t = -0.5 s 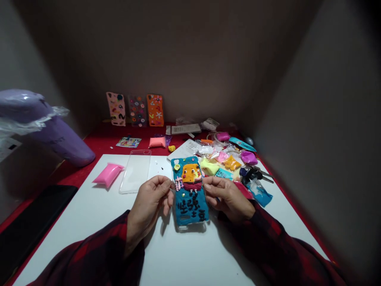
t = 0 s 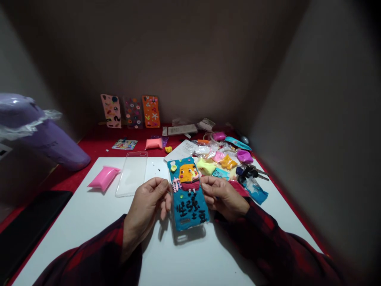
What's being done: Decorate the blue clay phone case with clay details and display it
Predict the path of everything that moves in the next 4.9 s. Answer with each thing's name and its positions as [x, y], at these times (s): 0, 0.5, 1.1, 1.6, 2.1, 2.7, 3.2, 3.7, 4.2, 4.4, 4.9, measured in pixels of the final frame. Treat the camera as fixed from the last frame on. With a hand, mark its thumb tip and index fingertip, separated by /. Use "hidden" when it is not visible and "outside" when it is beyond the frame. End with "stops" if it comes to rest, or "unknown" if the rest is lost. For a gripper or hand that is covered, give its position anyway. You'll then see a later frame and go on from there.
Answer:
blue plastic sculpting tool: hidden hidden hidden hidden hidden hidden hidden hidden [220, 166] [202, 185] [190, 190]
left hand: [170, 180]/[171, 192] [170, 180]/[171, 192] [169, 182]/[164, 187] [159, 178]/[164, 192] [167, 185]/[165, 194] [171, 194]/[175, 195] [170, 192]/[171, 194] [178, 195]/[176, 200] [176, 192]/[174, 196] [177, 193]/[176, 198] [181, 197]/[182, 202]
right hand: [202, 186]/[202, 187] [202, 184]/[204, 189] [202, 183]/[204, 186] [203, 184]/[205, 187] [202, 183]/[202, 188] [200, 189]/[200, 193] [199, 189]/[200, 193] [202, 183]/[200, 186] [207, 180]/[204, 179] [197, 201]/[190, 199] [184, 201]/[180, 204]

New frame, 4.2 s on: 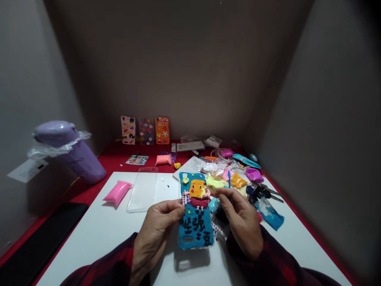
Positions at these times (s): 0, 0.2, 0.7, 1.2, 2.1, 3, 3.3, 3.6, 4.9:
blue clay-decorated phone case: [195, 211] [194, 212] [194, 216] [195, 217] [193, 239] [193, 276] [193, 277] [193, 278] [193, 254]
blue plastic sculpting tool: [230, 184] [212, 203] [200, 207] [214, 203] [219, 201] [206, 225] [206, 228] [205, 229] [241, 219]
left hand: [187, 208]/[185, 212] [188, 210]/[186, 215] [192, 215]/[192, 220] [191, 215]/[185, 213] [192, 220]/[190, 205] [193, 245]/[209, 222] [194, 245]/[210, 223] [196, 245]/[209, 225] [193, 231]/[200, 215]
right hand: [217, 197]/[214, 197] [208, 219]/[201, 217] [195, 219]/[191, 222] [205, 216]/[203, 221] [217, 220]/[213, 225] [217, 252]/[211, 263] [216, 252]/[210, 264] [216, 254]/[212, 267] [233, 252]/[225, 229]

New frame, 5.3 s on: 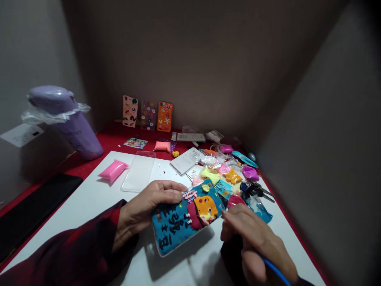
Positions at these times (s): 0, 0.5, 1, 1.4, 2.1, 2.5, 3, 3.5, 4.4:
blue plastic sculpting tool: [273, 268] [208, 217] [205, 211] [206, 210] [206, 211] stops
right hand: [254, 273]/[224, 218] [221, 234]/[208, 227] [225, 228]/[211, 222] [220, 234]/[207, 218] [218, 231]/[207, 218] [216, 229]/[209, 221] [216, 222]/[210, 217] [214, 224]/[209, 221] [215, 222]/[209, 221]

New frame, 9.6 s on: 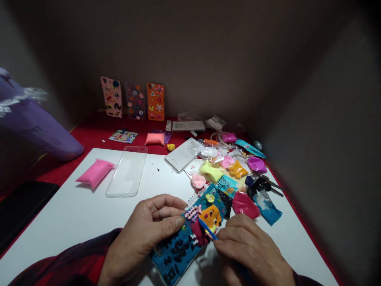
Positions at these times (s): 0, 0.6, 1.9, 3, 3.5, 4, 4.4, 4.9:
blue clay-decorated phone case: [189, 234] [189, 234] [189, 234] [188, 224] [182, 217] [191, 217] [195, 238] [195, 256]
blue plastic sculpting tool: [214, 236] [215, 235] [215, 235] [223, 233] [253, 225] [241, 231] [242, 229] [242, 284]
left hand: [188, 217]/[186, 209] [189, 216]/[187, 210] [189, 217]/[187, 211] [185, 208]/[184, 199] [175, 204]/[174, 194] unknown
right hand: [226, 248]/[217, 248] [230, 246]/[218, 249] [227, 246]/[216, 249] [231, 242]/[226, 247] [234, 209]/[227, 198] [216, 222]/[211, 208] [222, 219]/[215, 203] [236, 284]/[219, 264]

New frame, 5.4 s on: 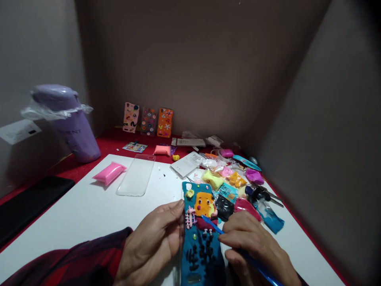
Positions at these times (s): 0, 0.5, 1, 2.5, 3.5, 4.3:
left hand: [194, 201]/[206, 196] [199, 204]/[211, 201] [197, 207]/[210, 204] [201, 205]/[216, 208] [199, 205]/[213, 205] [195, 207]/[213, 208]
right hand: [226, 245]/[220, 243] [224, 239]/[219, 247] [225, 237]/[222, 247] [228, 237]/[224, 252] [223, 241]/[219, 250] [228, 238]/[224, 251]

